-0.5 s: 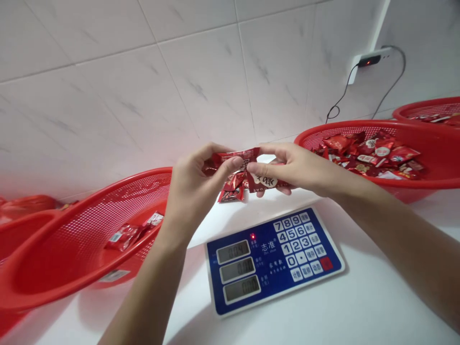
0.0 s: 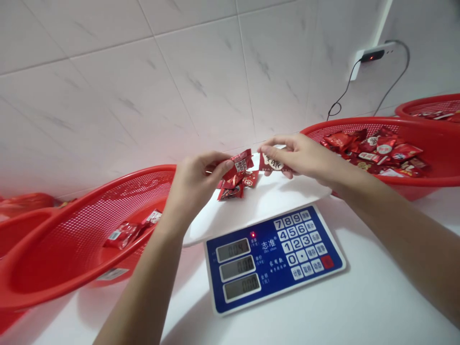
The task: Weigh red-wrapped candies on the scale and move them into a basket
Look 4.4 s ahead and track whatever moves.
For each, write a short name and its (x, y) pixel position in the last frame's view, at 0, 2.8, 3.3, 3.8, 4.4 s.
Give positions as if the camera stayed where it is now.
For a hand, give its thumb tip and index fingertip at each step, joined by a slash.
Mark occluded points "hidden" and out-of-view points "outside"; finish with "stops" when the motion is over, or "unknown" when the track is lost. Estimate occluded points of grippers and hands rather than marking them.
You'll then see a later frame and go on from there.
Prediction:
small red candy with white print: (239, 165) (231, 178) (231, 178) (231, 178) hidden
red candy with cream label: (272, 161) (254, 175) stops
red and gold foil candy: hidden hidden (283, 131) (241, 159) (248, 162)
right hand: (258, 149)/(257, 157) (335, 169)/(325, 169) (275, 143)/(274, 129) (237, 164)/(236, 149) (235, 169)/(237, 164)

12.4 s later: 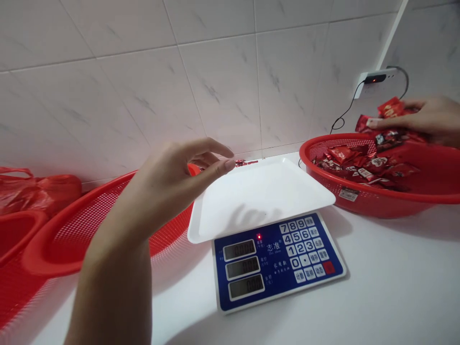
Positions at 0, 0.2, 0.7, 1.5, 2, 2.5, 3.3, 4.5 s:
black candy with red ends: (389, 139) (367, 115) (260, 190) (247, 194) stops
dark red candy with white label: (367, 124) (361, 88) (252, 147) (279, 127) (251, 160) (238, 150) (251, 174) (251, 174)
orange candy with gold lettering: (391, 109) (394, 76) (281, 140) (316, 118) (285, 148) (293, 142) (294, 141) (272, 171)
left hand: (236, 161)/(232, 166) (247, 151)/(240, 158) (266, 164)/(265, 164) (263, 149)/(258, 148) (260, 159)/(253, 167) (249, 146)/(242, 152) (240, 160)/(236, 157) (282, 168)/(280, 169)
right hand: (362, 126)/(373, 123) (354, 97)/(361, 91) (251, 152)/(259, 147) (273, 127)/(292, 127) (253, 157)/(262, 166) (261, 143)/(266, 163) (267, 147)/(268, 163) (256, 182)/(267, 190)

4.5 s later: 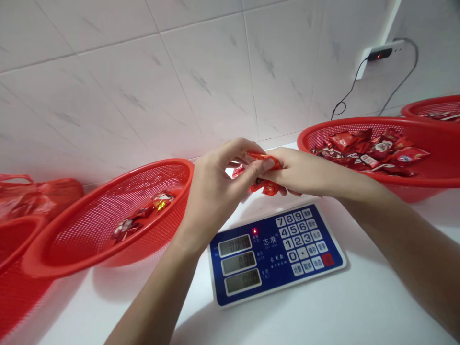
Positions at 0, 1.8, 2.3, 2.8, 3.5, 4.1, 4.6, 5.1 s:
orange candy with gold lettering: (262, 163) (250, 170) stops
black candy with red ends: hidden (271, 130) (250, 178) stops
red packet with gold emblem: hidden (246, 138) (263, 160) (259, 132) (244, 139) (243, 144) (210, 145) (261, 190)
right hand: (247, 175)/(259, 184) (245, 137)/(238, 133) (246, 164)/(254, 160) (261, 136)/(240, 121) (250, 149)/(233, 107) (245, 146)/(228, 116) (275, 93)/(273, 95) (277, 76)/(281, 82)

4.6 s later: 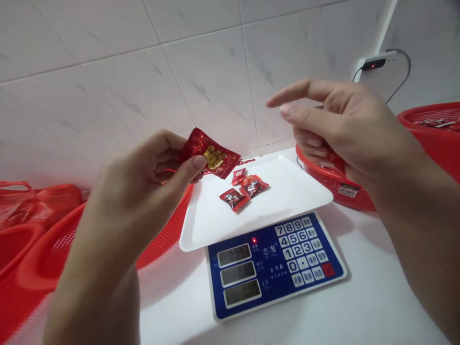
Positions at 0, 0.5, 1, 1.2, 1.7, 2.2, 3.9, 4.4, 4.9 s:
red packet with gold emblem: (211, 156) (263, 198) stops
small red candy with yellow lettering: hidden hidden (300, 200) (291, 195) (215, 152) (234, 186) (242, 209) stops
bunch of dark red candy packets: hidden hidden hidden hidden hidden hidden hidden (353, 158) (257, 131)
left hand: (206, 159)/(204, 153) (238, 167)/(231, 158) (324, 214)/(306, 195) (316, 205)/(303, 201) (224, 165)/(221, 154) (236, 188)/(233, 191) (220, 160)/(224, 162) (221, 155)/(226, 163) (250, 163)/(238, 153)
right hand: (273, 109)/(271, 110) (275, 94)/(279, 99) (289, 79)/(286, 87) (290, 83)/(285, 92) (368, 17)/(362, 38) (313, 46)/(312, 86) (335, 169)/(335, 161) (360, 152)/(344, 150) (253, 150)/(250, 147)

